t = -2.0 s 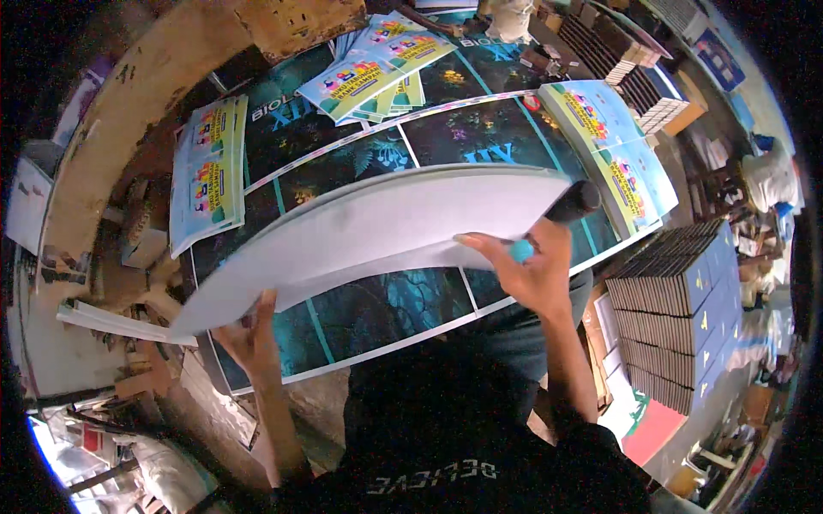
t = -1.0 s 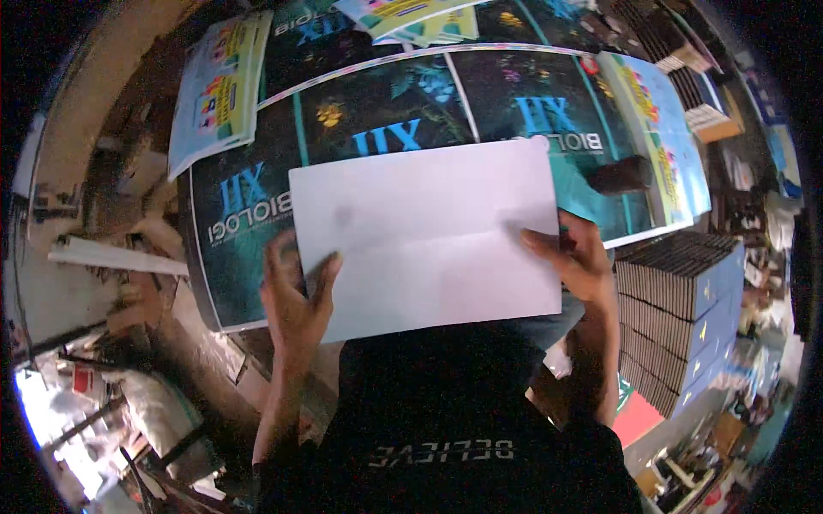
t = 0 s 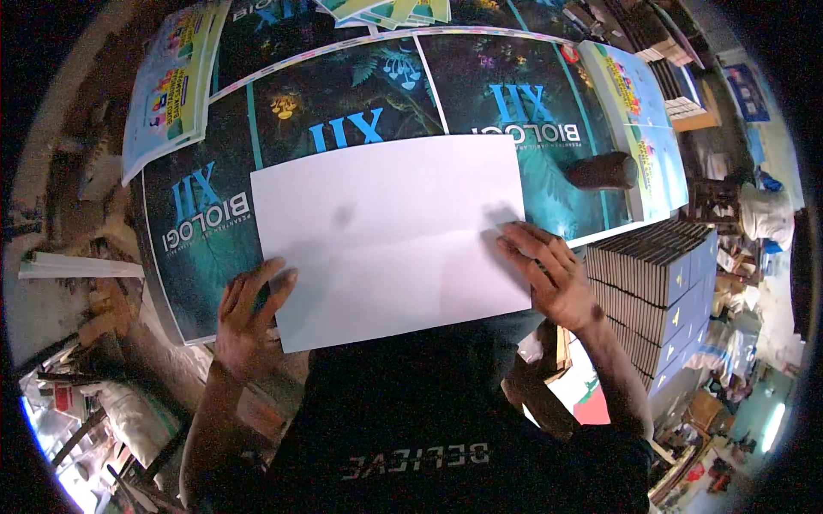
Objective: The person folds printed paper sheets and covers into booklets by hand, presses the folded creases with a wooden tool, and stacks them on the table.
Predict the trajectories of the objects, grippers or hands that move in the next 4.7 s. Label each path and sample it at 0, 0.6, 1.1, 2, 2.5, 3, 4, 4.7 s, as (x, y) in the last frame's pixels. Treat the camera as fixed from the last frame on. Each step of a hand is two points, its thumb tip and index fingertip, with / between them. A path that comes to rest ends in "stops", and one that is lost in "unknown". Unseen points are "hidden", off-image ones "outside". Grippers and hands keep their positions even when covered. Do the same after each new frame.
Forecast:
bundle of printed booklet covers: (393, 239) (394, 243) (389, 201) (399, 179) (402, 178) (390, 176) (426, 170) (429, 159)
dark wooden creasing tool: (602, 171) (602, 171) (602, 171) (602, 171) (596, 166) (387, 253) (452, 218) (485, 217)
left hand: (293, 316)/(292, 273) (282, 281)/(256, 245) (285, 246)/(249, 204) (405, 151)/(396, 90) (390, 133)/(385, 83) (357, 136)/(353, 89) (423, 137)/(421, 86) (430, 132)/(422, 80)
right hand: (532, 269)/(509, 243) (522, 255)/(514, 229) (496, 206)/(516, 163) (476, 199)/(501, 162) (602, 117)/(593, 149) (359, 283)/(372, 288) (407, 226)/(401, 230) (461, 232)/(437, 206)

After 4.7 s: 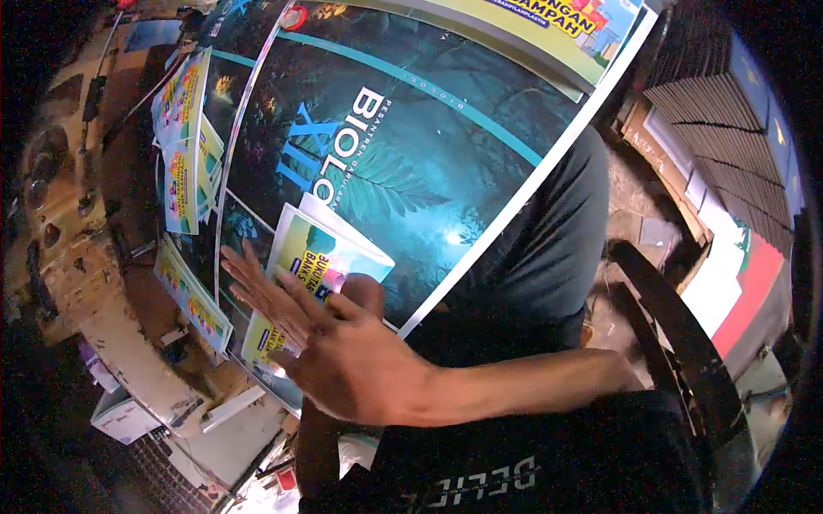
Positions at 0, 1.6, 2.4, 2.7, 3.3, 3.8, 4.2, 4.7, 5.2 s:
bundle of printed booklet covers: (306, 276) (316, 273) (303, 286) (297, 288) (300, 267) (289, 299) (289, 274) (293, 254) (289, 263)
dark wooden creasing tool: (361, 301) (342, 336) (309, 341) (317, 328) (326, 307) (269, 313) (301, 368) (307, 350) (302, 347)
left hand: (281, 269)/(244, 242) (316, 235)/(262, 227) (268, 322)/(219, 284) (262, 330)/(216, 293) (254, 304)/(214, 290) (248, 353)/(213, 306) (248, 312)/(217, 299) (247, 290)/(225, 277) (239, 307)/(213, 288)
right hand: (299, 380)/(286, 365) (199, 324)/(326, 354) (245, 356)/(267, 331) (260, 330)/(223, 297) (253, 298)/(212, 289) (214, 305)/(209, 287) (258, 379)/(238, 353) (248, 363)/(246, 326) (237, 352)/(255, 339)

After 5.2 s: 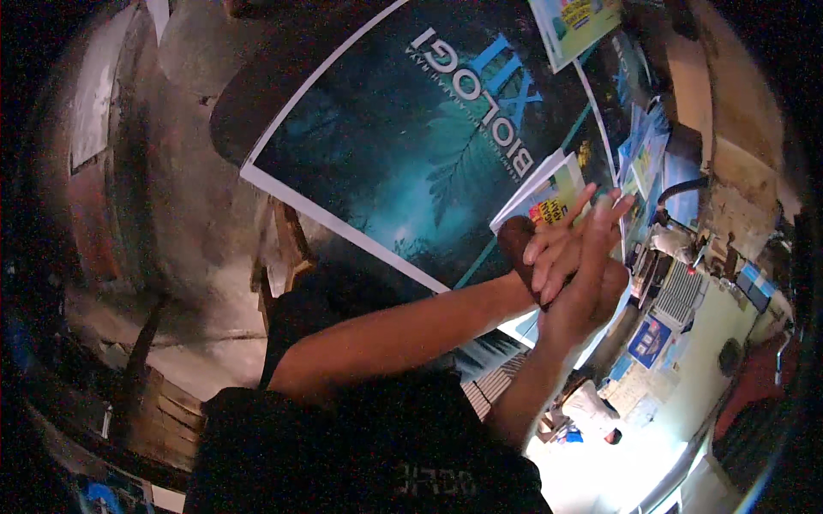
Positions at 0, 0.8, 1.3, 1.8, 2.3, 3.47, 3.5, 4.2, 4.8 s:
bundle of printed booklet covers: (547, 208) (562, 277) (554, 256) (562, 247) (541, 219) (542, 245) stops
dark wooden creasing tool: (522, 251) (590, 351) (558, 289) (561, 332) hidden (577, 319) stops
left hand: (609, 276)/(625, 231) (589, 249)/(604, 223) (506, 281)/(539, 260) (542, 239)/(548, 223) (503, 230)/(526, 208) (501, 271)/(534, 257) (498, 271)/(532, 256) (496, 275)/(532, 256) (501, 270)/(530, 252)
right hand: (605, 233)/(580, 233) (622, 343)/(593, 349) (601, 294)/(566, 297) (609, 335)/(571, 337) (607, 314)/(581, 311) (751, 323)/(753, 326) (754, 316)/(755, 318) (757, 302)/(757, 301) (647, 329)/(651, 320)

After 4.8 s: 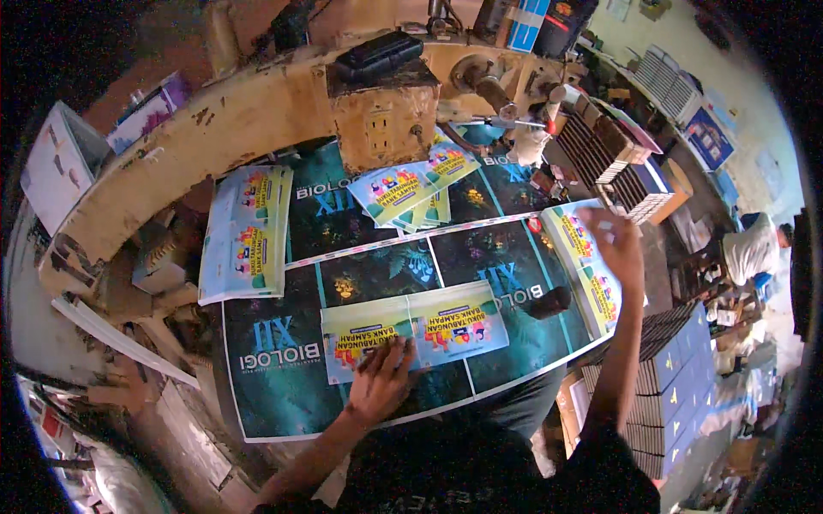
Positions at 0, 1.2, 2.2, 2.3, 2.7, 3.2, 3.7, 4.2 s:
dark wooden creasing tool: (548, 303) (550, 302) (493, 328) (488, 324) (468, 337) (356, 393) (444, 377) (534, 331)
left hand: (415, 371)/(412, 344) (409, 370)/(412, 339) (399, 345)/(403, 316) (386, 327)/(386, 295) (365, 314)/(358, 280) (348, 319)/(340, 286) (374, 322)/(369, 284) (431, 359)/(461, 332)
right hand: (592, 220)/(588, 207) (558, 265)/(551, 283) (474, 307)/(471, 341) (466, 305)/(467, 336) (434, 339)/(441, 356) (336, 419)/(362, 402) (420, 397)/(441, 384) (510, 326)/(510, 342)

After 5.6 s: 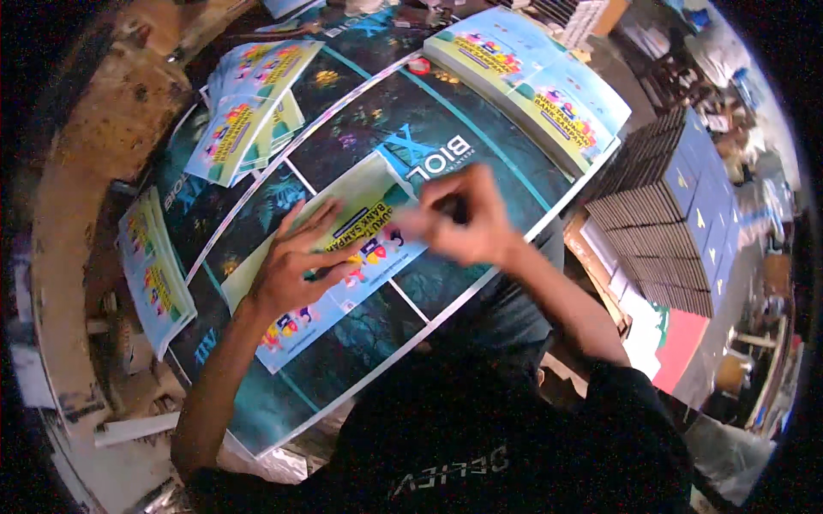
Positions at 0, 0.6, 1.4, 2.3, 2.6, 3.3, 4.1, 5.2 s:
bundle of printed booklet covers: (332, 260) (313, 267) (383, 318) (382, 313) (389, 306) (239, 392) (301, 350) (238, 318)
dark wooden creasing tool: (450, 212) (504, 133) stops
single creased sheet with white back: hidden hidden hidden (470, 343) (476, 266) (331, 142) (318, 77) (318, 77)
left hand: (345, 268)/(355, 248) (287, 235)/(248, 191) (362, 308)/(362, 294) (377, 315)/(369, 298) (377, 301)/(375, 290) (229, 414)/(224, 382) (287, 377)/(266, 349) (175, 423)/(161, 394)
right hand: (402, 231)/(423, 227) (517, 100)/(535, 73) (365, 365)/(396, 250) (417, 333)/(425, 239) (480, 289)/(472, 256) (392, 115)/(371, 121) (324, 351)/(323, 320) (346, 185)/(361, 140)

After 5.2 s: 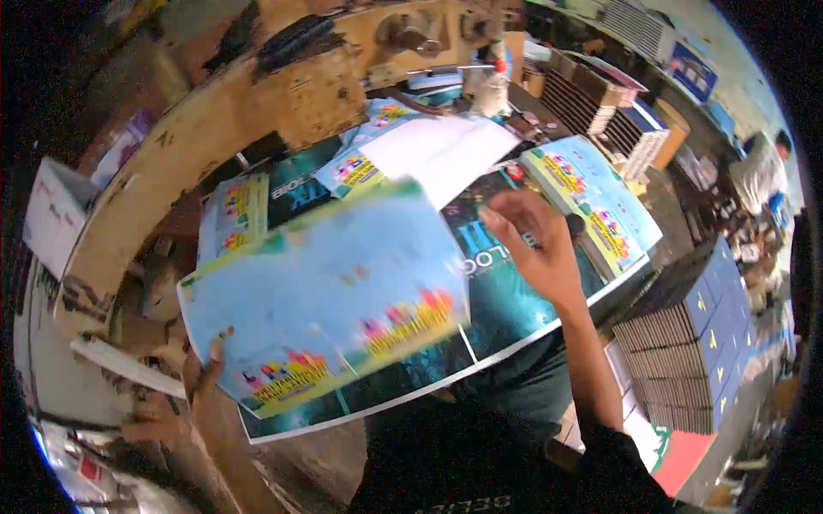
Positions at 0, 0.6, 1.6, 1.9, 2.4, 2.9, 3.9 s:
bundle of printed booklet covers: (328, 302) (227, 250) (238, 237) stops
left hand: (219, 353)/(213, 327) (212, 283)/(214, 275) (242, 262)/(221, 260) (318, 255)/(303, 234) (318, 253)/(308, 237) stops
right hand: (480, 229)/(490, 209) (506, 2)/outside (591, 241)/(613, 231) (588, 244)/(613, 238) (592, 236)/(619, 239) (586, 242)/(613, 232) (624, 214)/(628, 207)

